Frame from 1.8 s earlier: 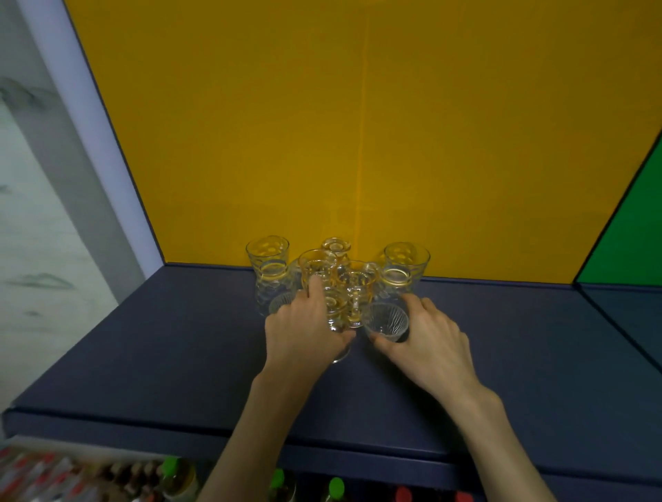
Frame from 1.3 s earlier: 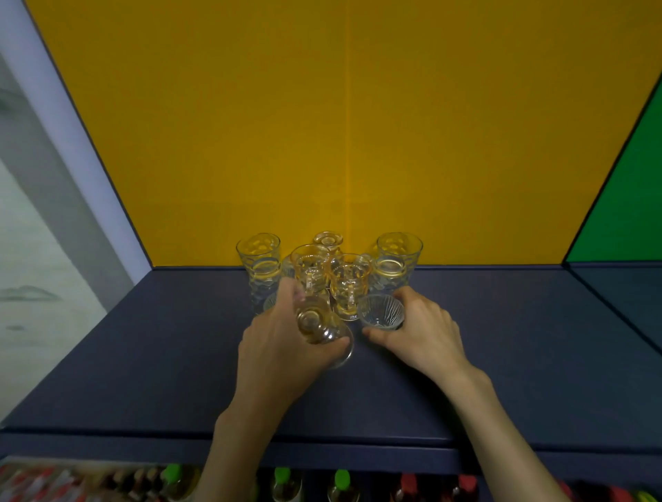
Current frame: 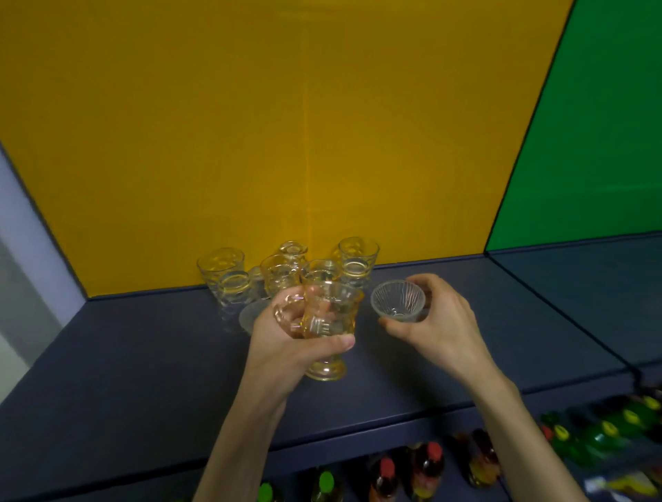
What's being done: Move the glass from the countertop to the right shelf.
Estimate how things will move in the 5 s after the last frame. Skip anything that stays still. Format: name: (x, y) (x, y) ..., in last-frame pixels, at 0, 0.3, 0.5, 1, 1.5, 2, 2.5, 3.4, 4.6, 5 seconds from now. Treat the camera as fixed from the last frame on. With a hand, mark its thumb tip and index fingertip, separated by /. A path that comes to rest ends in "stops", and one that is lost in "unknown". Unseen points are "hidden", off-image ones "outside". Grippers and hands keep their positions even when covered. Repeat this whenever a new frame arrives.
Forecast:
amber footed glass mug: (329, 323) (447, 320) (561, 335) outside outside outside outside outside stops
small ribbed glass cup: (398, 302) (517, 311) (644, 338) outside outside outside outside outside stops
left hand: (352, 350)/(326, 297) (475, 354)/(441, 290) (600, 372)/(555, 305) outside outside outside outside outside outside outside
right hand: (380, 325)/(404, 286) (492, 331)/(519, 294) (611, 355)/(643, 323) outside outside outside outside outside outside outside/(659, 352)

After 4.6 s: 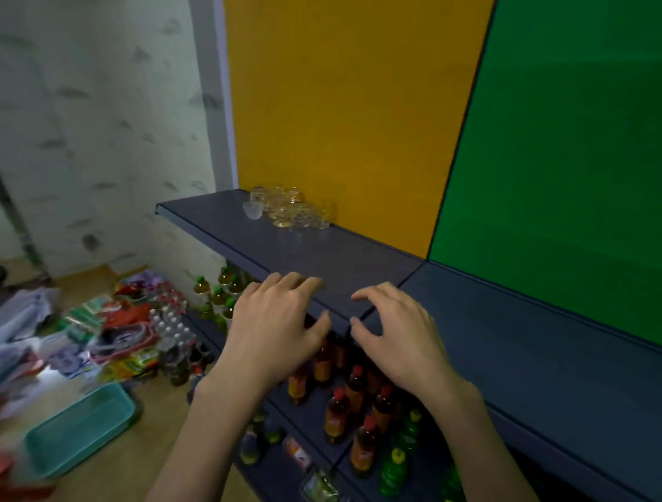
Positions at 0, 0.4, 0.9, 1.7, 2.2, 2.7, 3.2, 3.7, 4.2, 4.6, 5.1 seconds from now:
small ribbed glass cup: (253, 210) (253, 210) (253, 210) (253, 210) (251, 210) (249, 209) (243, 197) (261, 214) (306, 273) (399, 319) (524, 294)
amber footed glass mug: (281, 212) (281, 212) (281, 212) (281, 212) (281, 212) (278, 215) (273, 213) (290, 238) (351, 343) (474, 443) (640, 392)
left hand: (332, 309)/(322, 283) (230, 260)/(229, 245) (226, 184)/(227, 174) (241, 204)/(248, 194) (244, 212)/(246, 211) (247, 212)/(253, 196) (240, 201)/(250, 190) (252, 226)/(267, 209) (296, 296)/(322, 269) (401, 349)/(417, 312) (541, 320)/(528, 284)
right hand: (350, 314)/(350, 293) (277, 254)/(281, 242) (261, 204)/(269, 198) (260, 198)/(270, 195) (256, 205)/(259, 199) (251, 204)/(277, 195) (250, 196)/(267, 197) (264, 219)/(280, 217) (309, 306)/(345, 315) (419, 392)/(476, 412) (600, 354)/outside

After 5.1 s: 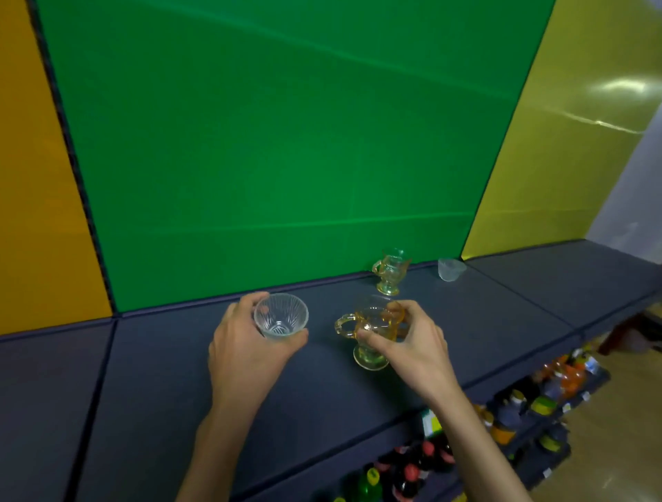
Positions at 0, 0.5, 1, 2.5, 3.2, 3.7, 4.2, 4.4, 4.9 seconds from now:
small ribbed glass cup: (280, 316) (283, 300) (312, 287) (431, 271) (426, 276) stops
amber footed glass mug: (376, 334) (342, 280) stops
left hand: (307, 332)/(272, 298) (320, 307)/(281, 281) (360, 288)/(319, 268) (468, 271)/(449, 250) (399, 390)/(345, 371) unknown
right hand: (358, 332)/(385, 309) (335, 280)/(354, 264) (343, 266)/(351, 236) (474, 266)/(468, 260) (390, 379)/(370, 363) outside unknown

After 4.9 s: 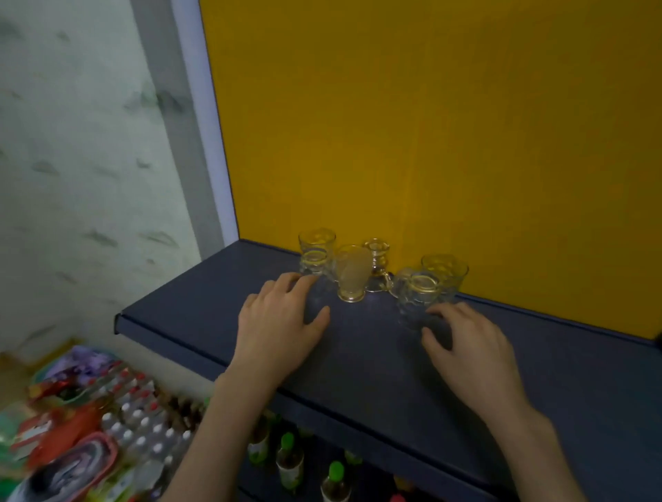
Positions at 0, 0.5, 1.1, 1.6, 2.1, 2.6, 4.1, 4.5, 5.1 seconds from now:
clear dimpled glass tumbler: (316, 269) (316, 269) (313, 272) (284, 254) (312, 271) (421, 331) outside outside outside
clear dimpled glass tumbler: (420, 296) (420, 296) (421, 301) (422, 303) (433, 303) (593, 424) outside outside outside
left hand: (327, 305)/(312, 275) (318, 284)/(300, 256) (325, 287)/(301, 262) (303, 256)/(276, 227) (322, 292)/(312, 241) (433, 373)/(428, 299) outside outside outside
right hand: (425, 332)/(428, 314) (407, 317)/(426, 306) (392, 306)/(434, 300) (388, 312)/(429, 304) (397, 311)/(444, 288) (532, 400)/(637, 395) outside outside outside

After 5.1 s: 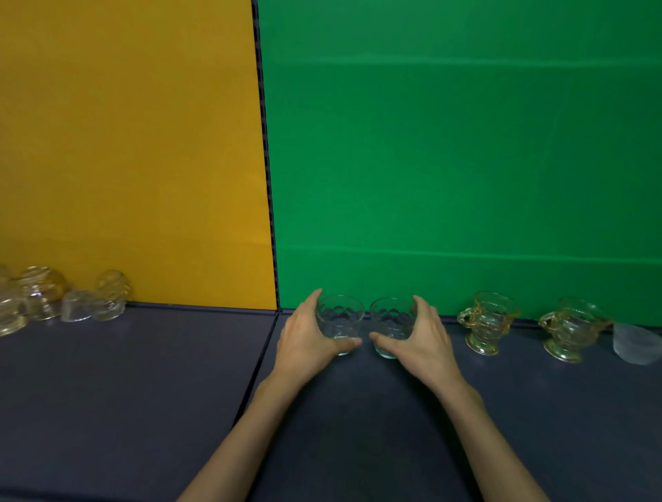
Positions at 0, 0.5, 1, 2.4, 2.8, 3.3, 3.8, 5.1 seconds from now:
amber footed glass mug: (8, 307) (8, 307) (8, 307) (8, 307) (8, 307) (7, 315) (2, 328) outside
left hand: (362, 339)/(319, 288) (287, 347)/(269, 315) outside outside outside outside outside outside/(41, 496)
right hand: (371, 333)/(413, 297) (298, 347)/(299, 325) (63, 416)/(72, 387) outside outside outside outside outside

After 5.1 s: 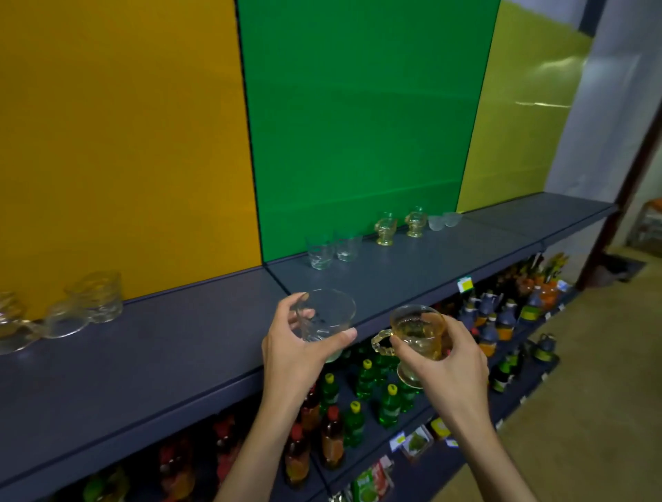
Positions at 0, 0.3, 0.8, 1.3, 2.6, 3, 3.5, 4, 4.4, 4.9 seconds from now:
clear dimpled glass tumbler: (326, 322) (370, 297) (370, 260) (356, 259) hidden (356, 262) (356, 262) hidden hidden hidden
amber footed glass mug: (416, 343) (454, 323) (436, 258) (417, 247) (422, 245) (422, 245) hidden hidden hidden hidden
left hand: (356, 335)/(312, 297) (402, 300)/(361, 272) (395, 252)/(359, 241) (386, 251)/(351, 240) (428, 232)/(408, 223) (392, 261)/(361, 261) (230, 375)/(179, 373) outside outside outside
right hand: (392, 341)/(417, 323) (443, 314)/(463, 304) (431, 245)/(444, 237) (425, 232)/(430, 225) (433, 229)/(424, 222) (385, 267)/(373, 262) (252, 333)/(234, 321) (60, 380)/(53, 365) (1, 332)/(1, 319) (46, 307)/(58, 294)

